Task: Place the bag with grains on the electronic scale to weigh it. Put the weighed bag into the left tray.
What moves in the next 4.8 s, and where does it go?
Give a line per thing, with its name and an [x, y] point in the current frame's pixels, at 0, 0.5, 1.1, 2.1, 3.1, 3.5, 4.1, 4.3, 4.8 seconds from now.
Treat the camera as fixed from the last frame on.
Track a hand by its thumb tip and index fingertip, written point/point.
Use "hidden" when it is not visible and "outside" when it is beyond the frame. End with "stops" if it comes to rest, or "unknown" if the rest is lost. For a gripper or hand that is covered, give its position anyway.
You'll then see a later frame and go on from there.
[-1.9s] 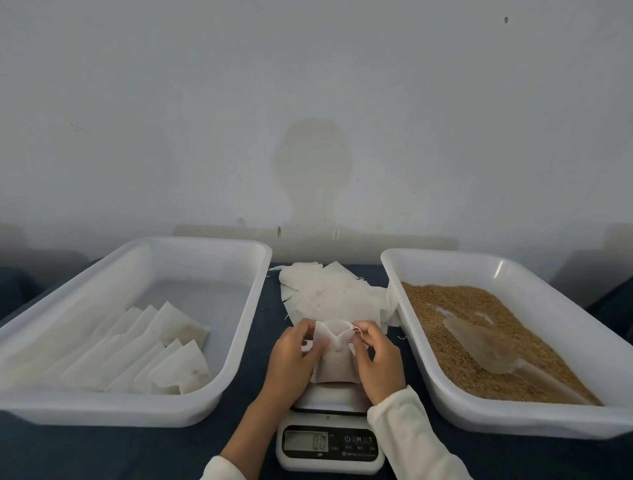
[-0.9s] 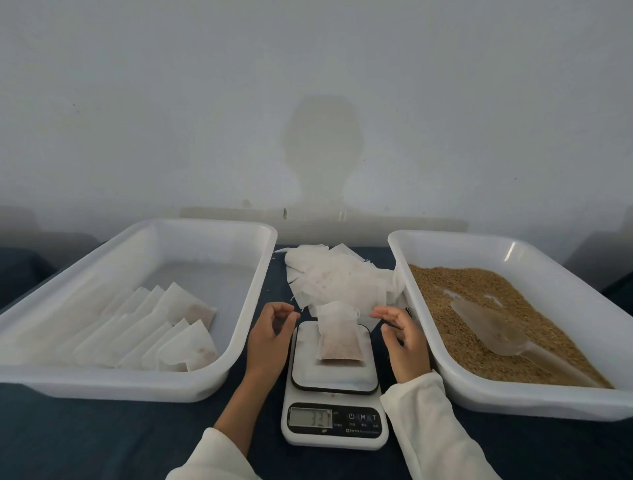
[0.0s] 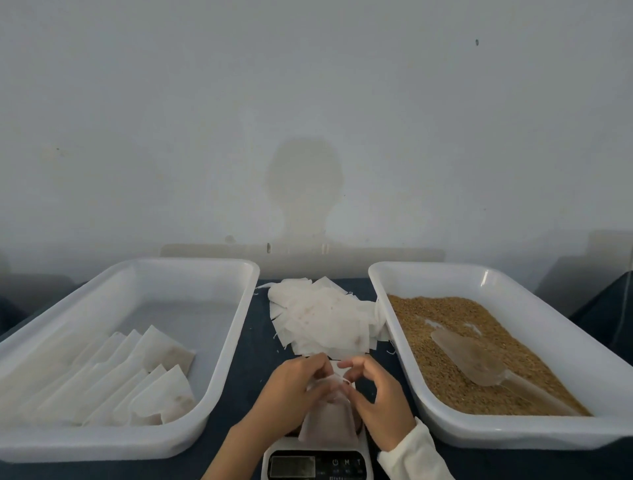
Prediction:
white filter bag: [329, 411] [404, 373] [478, 357] [484, 355] [403, 326] [323, 356] [324, 371] stops
left hand: [342, 380]/[331, 385] [420, 328]/[408, 341] [446, 331]/[438, 340] [454, 322]/[449, 331] [384, 312]/[375, 314] [308, 339]/[298, 348] [293, 356]/[285, 338] [283, 351]/[276, 335] [281, 352]/[277, 338]
right hand: [334, 384]/[338, 371] [412, 398]/[430, 343] [490, 364]/[493, 351] [495, 365]/[500, 355] [404, 308]/[418, 318] [321, 339]/[345, 348] [345, 348]/[351, 335] [359, 349]/[361, 334] [362, 354]/[359, 339]

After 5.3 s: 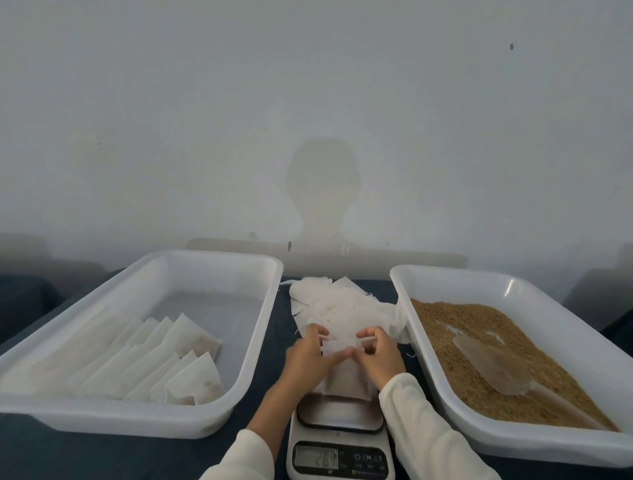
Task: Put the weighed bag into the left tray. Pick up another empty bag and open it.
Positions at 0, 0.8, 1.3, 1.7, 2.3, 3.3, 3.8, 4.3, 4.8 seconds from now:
white filter bag: [345, 370] [237, 299] [211, 342] stops
white filter bag: hidden hidden hidden hidden [369, 299] [492, 352] [478, 350] stops
left hand: [350, 349]/[329, 331] [229, 288]/[222, 288] [196, 332]/[194, 321] [249, 286]/[241, 280] [301, 289]/[296, 279] [484, 341]/[477, 340] [480, 344]/[475, 343] [480, 332]/[478, 340] [480, 342]/[475, 336]
right hand: [348, 346]/[355, 334] [257, 295]/[249, 280] [228, 324]/[213, 323] [329, 288]/[316, 279] [375, 292]/[384, 289] [497, 334]/[493, 341] [472, 341]/[483, 345] [475, 334]/[479, 343] [489, 346]/[493, 348]

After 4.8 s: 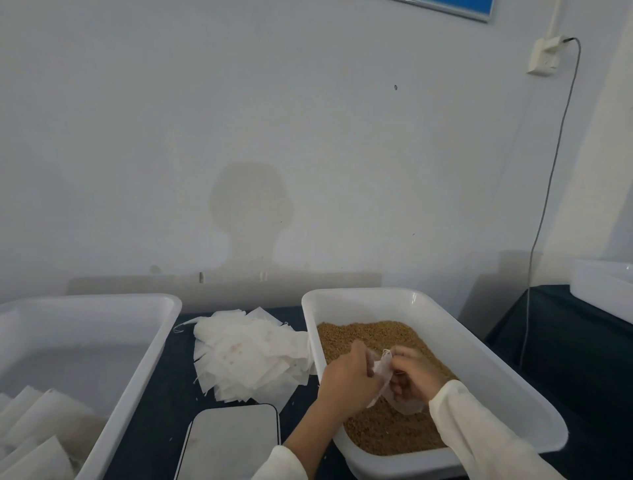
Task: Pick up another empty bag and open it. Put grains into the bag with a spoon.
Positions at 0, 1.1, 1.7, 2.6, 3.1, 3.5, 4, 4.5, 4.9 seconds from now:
white filter bag: [381, 376] [371, 373] [361, 336] [381, 369] [382, 387] [382, 389] [369, 381] [360, 360] [315, 357]
clear plastic scoop: [407, 402] [409, 390] [415, 403] [441, 364] [434, 356] [432, 350] [432, 346] [403, 380] [401, 382]
left hand: [377, 366]/[372, 361] [377, 354]/[375, 361] [364, 343]/[370, 336] [376, 368]/[385, 364] [386, 374]/[391, 371] [382, 373]/[391, 371] [359, 351]/[366, 348] [337, 332]/[345, 338] [294, 325]/[304, 329]
right hand: [389, 367]/[390, 370] [425, 417]/[426, 398] [438, 388]/[429, 388] [478, 371]/[474, 364] [472, 347]/[459, 342] [465, 335]/[449, 330] [459, 348]/[459, 347] [409, 379]/[409, 353] [319, 339]/[318, 340]

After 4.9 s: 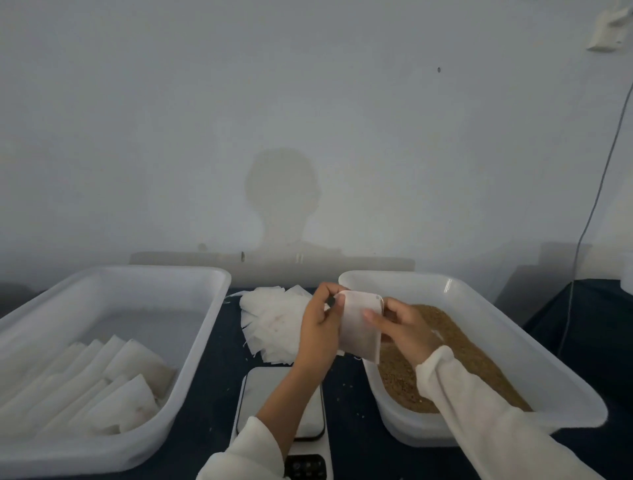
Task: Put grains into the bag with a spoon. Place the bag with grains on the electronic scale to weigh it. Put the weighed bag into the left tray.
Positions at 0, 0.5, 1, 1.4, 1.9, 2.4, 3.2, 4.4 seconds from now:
white filter bag: [359, 326] [284, 365] [287, 374] [283, 377] [283, 377] [282, 372] [155, 346] [143, 371]
left hand: [340, 296]/[349, 300] [273, 354]/[267, 355] [280, 362]/[273, 350] [266, 347]/[255, 331] [266, 353]/[254, 338] [290, 358]/[274, 333] [151, 344]/[142, 336] [235, 313]/[232, 306]
right hand: [362, 311]/[360, 311] [295, 347]/[301, 355] [308, 360]/[307, 348] [326, 344]/[322, 323] [324, 350]/[317, 332] [284, 350]/[289, 333] [202, 325]/[196, 315] [316, 310]/[315, 312]

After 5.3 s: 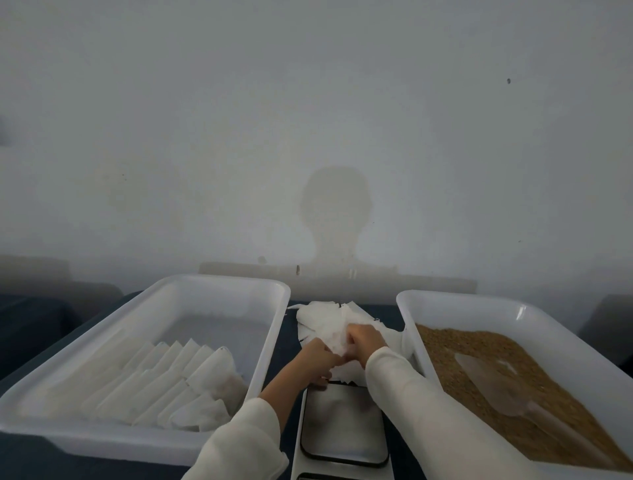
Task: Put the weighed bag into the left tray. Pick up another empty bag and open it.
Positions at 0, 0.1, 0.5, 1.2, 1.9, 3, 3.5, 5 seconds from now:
white filter bag: [338, 336] [340, 345] [361, 333] [467, 329] [520, 367] [504, 377] [508, 381] [499, 379]
left hand: [344, 358]/[338, 359] [337, 360]/[332, 360] [330, 343]/[323, 345] [337, 332]/[324, 329] [500, 349]/[494, 358] [515, 363]/[501, 368] [511, 367]/[511, 373] [498, 360]/[495, 360]
right hand: [346, 356]/[349, 345] [351, 357]/[349, 354] [365, 321]/[371, 325] [479, 321]/[483, 322] [518, 357]/[513, 351] [501, 349]/[483, 359] [503, 349]/[485, 361] [514, 383]/[524, 397]

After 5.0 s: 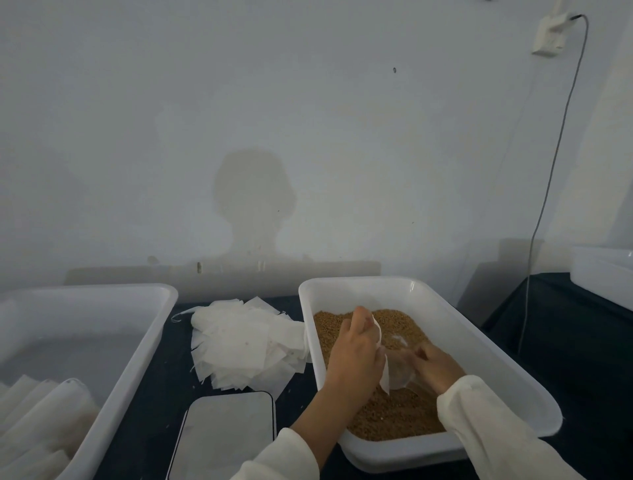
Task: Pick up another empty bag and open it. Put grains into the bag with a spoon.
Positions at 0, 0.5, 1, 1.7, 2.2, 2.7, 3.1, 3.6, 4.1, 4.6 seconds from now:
white filter bag: [382, 358] [365, 341] [356, 350] [368, 365] [360, 370] [359, 370] [352, 365] stops
clear plastic scoop: [404, 370] [415, 368] [390, 384] [423, 339] [417, 327] [408, 316] [408, 383] [414, 366] [407, 324] [390, 311]
left hand: [381, 340]/[379, 339] [359, 324]/[364, 312] [342, 347]/[358, 319] [369, 342]/[371, 339] [378, 349]/[375, 342] [373, 344]/[368, 341] [352, 334]/[354, 337] [351, 337]/[357, 338] [362, 342]/[360, 340] [363, 341]/[362, 338]
right hand: [399, 357]/[407, 368] [442, 359]/[434, 354] [419, 378]/[403, 373] [466, 345]/[457, 337] [453, 308]/[438, 303] [440, 293]/[423, 287] [437, 367]/[426, 367] [453, 375]/[440, 364] [444, 320]/[431, 310] [425, 292]/[403, 284]

